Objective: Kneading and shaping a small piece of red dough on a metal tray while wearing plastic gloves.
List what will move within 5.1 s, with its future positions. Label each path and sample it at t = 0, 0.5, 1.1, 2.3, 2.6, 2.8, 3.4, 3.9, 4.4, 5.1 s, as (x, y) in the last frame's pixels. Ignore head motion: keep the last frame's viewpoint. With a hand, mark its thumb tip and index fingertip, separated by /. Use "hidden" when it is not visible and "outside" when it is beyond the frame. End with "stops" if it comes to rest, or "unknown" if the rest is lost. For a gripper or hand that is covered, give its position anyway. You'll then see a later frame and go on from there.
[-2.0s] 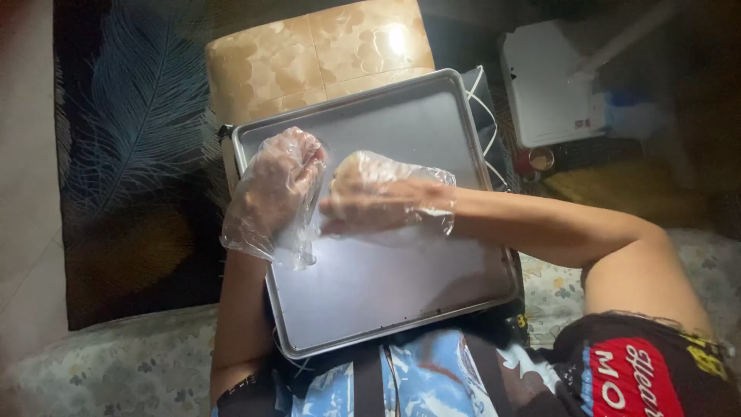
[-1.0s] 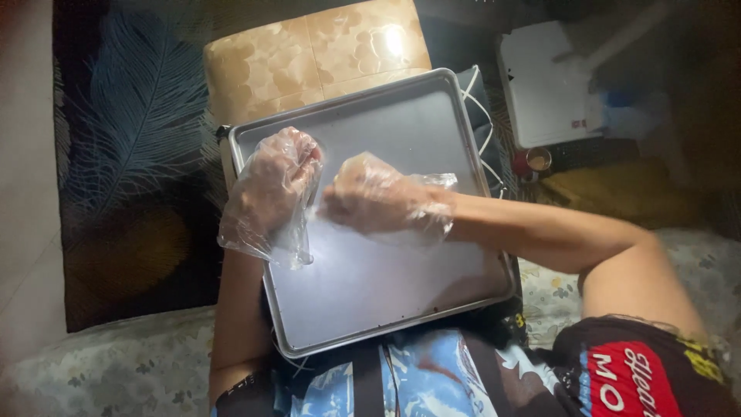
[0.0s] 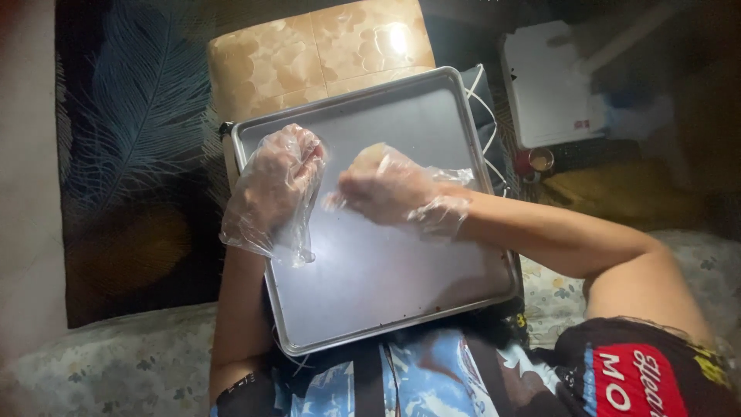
red dough: (383, 196) (369, 187) (345, 198) (365, 212) (368, 206) (375, 212) (386, 198) (383, 198) (379, 199) hidden
left hand: (334, 149)/(314, 142) (327, 146)/(309, 137) (342, 154)/(316, 161) (329, 155)/(317, 148) (334, 160)/(325, 162) (396, 243)/(392, 189) (400, 210)/(379, 195) (401, 210)/(391, 198) (403, 225)/(372, 205) (409, 216)/(378, 201)
right hand: (337, 194)/(360, 199) (358, 253)/(357, 203) (340, 210)/(346, 204) (395, 211)/(354, 203) (407, 145)/(377, 132) (413, 131)/(396, 124) (395, 130)/(384, 139) (397, 140)/(395, 161) (388, 136)/(387, 156) (396, 148)/(389, 145)

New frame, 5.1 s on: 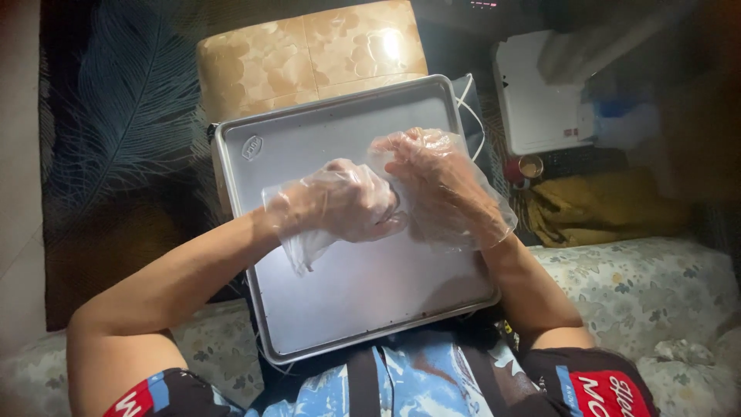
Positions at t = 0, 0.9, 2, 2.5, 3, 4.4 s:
red dough: hidden (379, 206) (361, 196) (364, 196) (361, 194) hidden
left hand: (402, 224)/(371, 208) (393, 201)/(368, 191) (382, 207)/(360, 202) (364, 214)/(368, 173) (352, 202)/(349, 211) (380, 202)/(360, 188)
right hand: (390, 156)/(384, 153) (388, 138)/(373, 153) (387, 182)/(372, 146) (383, 181)/(376, 154) (380, 187)/(370, 150) (377, 164)/(365, 154)

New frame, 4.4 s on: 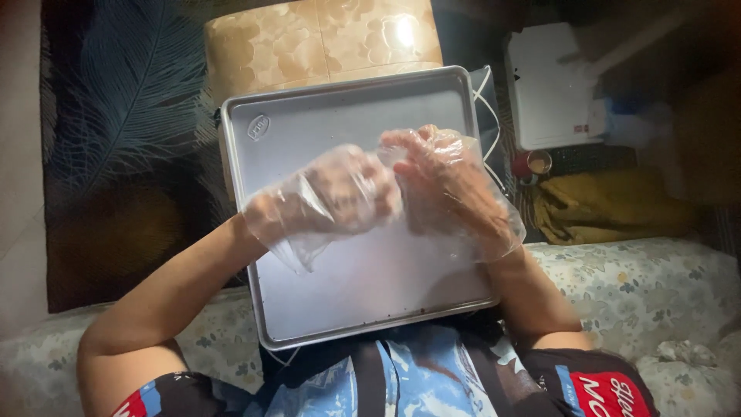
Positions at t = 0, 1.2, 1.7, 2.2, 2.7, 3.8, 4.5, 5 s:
red dough: hidden hidden hidden hidden (386, 196) (381, 177) (386, 185) hidden
left hand: (395, 192)/(375, 177) (397, 198)/(380, 175) (406, 215)/(383, 204) (397, 230)/(391, 218) (404, 222)/(387, 207) (381, 185)/(406, 184) (404, 211)/(388, 174) (403, 184)/(384, 183)
right hand: (395, 152)/(382, 142) (416, 151)/(395, 138) (412, 156)/(387, 135) (407, 155)/(392, 146) (404, 160)/(383, 134) (408, 188)/(389, 141) (409, 157)/(389, 137) (418, 154)/(389, 146)

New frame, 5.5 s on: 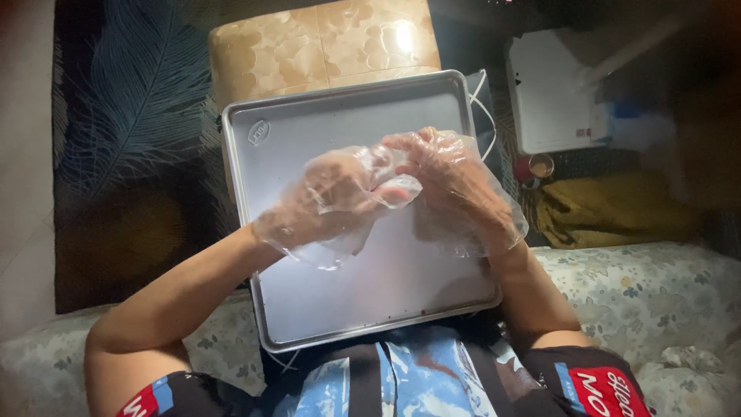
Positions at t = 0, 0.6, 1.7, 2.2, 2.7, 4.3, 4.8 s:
red dough: hidden hidden hidden (376, 187) (355, 169) stops
tan patterned stool: (324, 49) (324, 49) (324, 49) (324, 49) (321, 24) (340, 59) (340, 59)
left hand: (408, 196)/(374, 191) (391, 180)/(375, 179) (398, 213)/(376, 185) (388, 193)/(369, 185) (174, 15)/(219, 25) (219, 124)/(210, 91) (219, 111)/(219, 95)
right hand: (400, 158)/(384, 151) (403, 160)/(387, 144) (443, 137)/(419, 122) outside (429, 0)/(408, 5) (528, 139)/(519, 108) (499, 114)/(502, 92)

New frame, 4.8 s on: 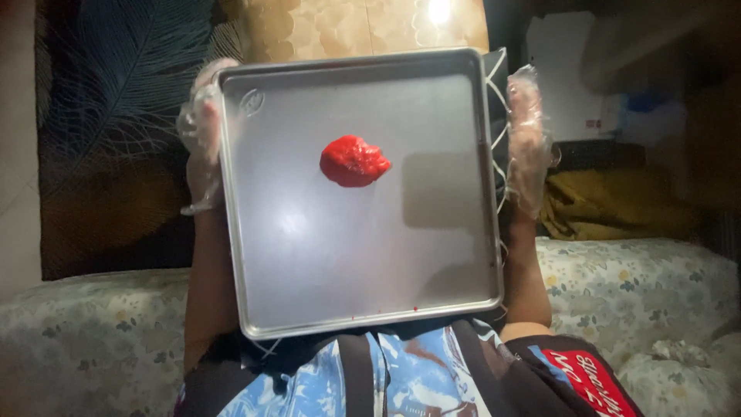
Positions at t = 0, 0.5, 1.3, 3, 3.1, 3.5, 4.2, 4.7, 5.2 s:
red dough: (354, 161) (354, 161) hidden (404, 210) (405, 167) (371, 142) hidden hidden hidden
square metal tray: (362, 193) (383, 197) stops
left hand: (215, 82)/(215, 64) (233, 90)/(227, 60) (258, 88)/(254, 67) (260, 82)/(259, 93) (279, 86)/(298, 85) (338, 125)/(344, 107) (415, 151)/(384, 154) (424, 227)/(392, 204) (442, 207)/(406, 197)
right hand: (523, 106)/(526, 81) (547, 88)/(543, 75) (329, 186)/(356, 168) (392, 213)/(379, 191) (382, 177)/(387, 151) (446, 112)/(435, 50) (445, 120)/(437, 127) (439, 127)/(434, 131) (433, 139)/(426, 121)

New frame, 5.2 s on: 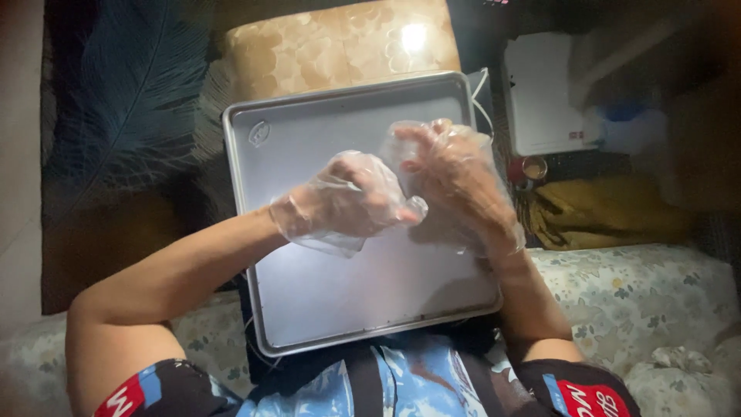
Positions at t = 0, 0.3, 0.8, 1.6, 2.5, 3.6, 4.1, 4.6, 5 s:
left hand: (418, 215)/(385, 207) (388, 206)/(375, 201) (400, 223)/(388, 211) (414, 197)/(381, 171) (416, 201)/(393, 197) (404, 216)/(382, 211) (425, 201)/(398, 205) (409, 214)/(385, 188) (421, 197)/(390, 190)

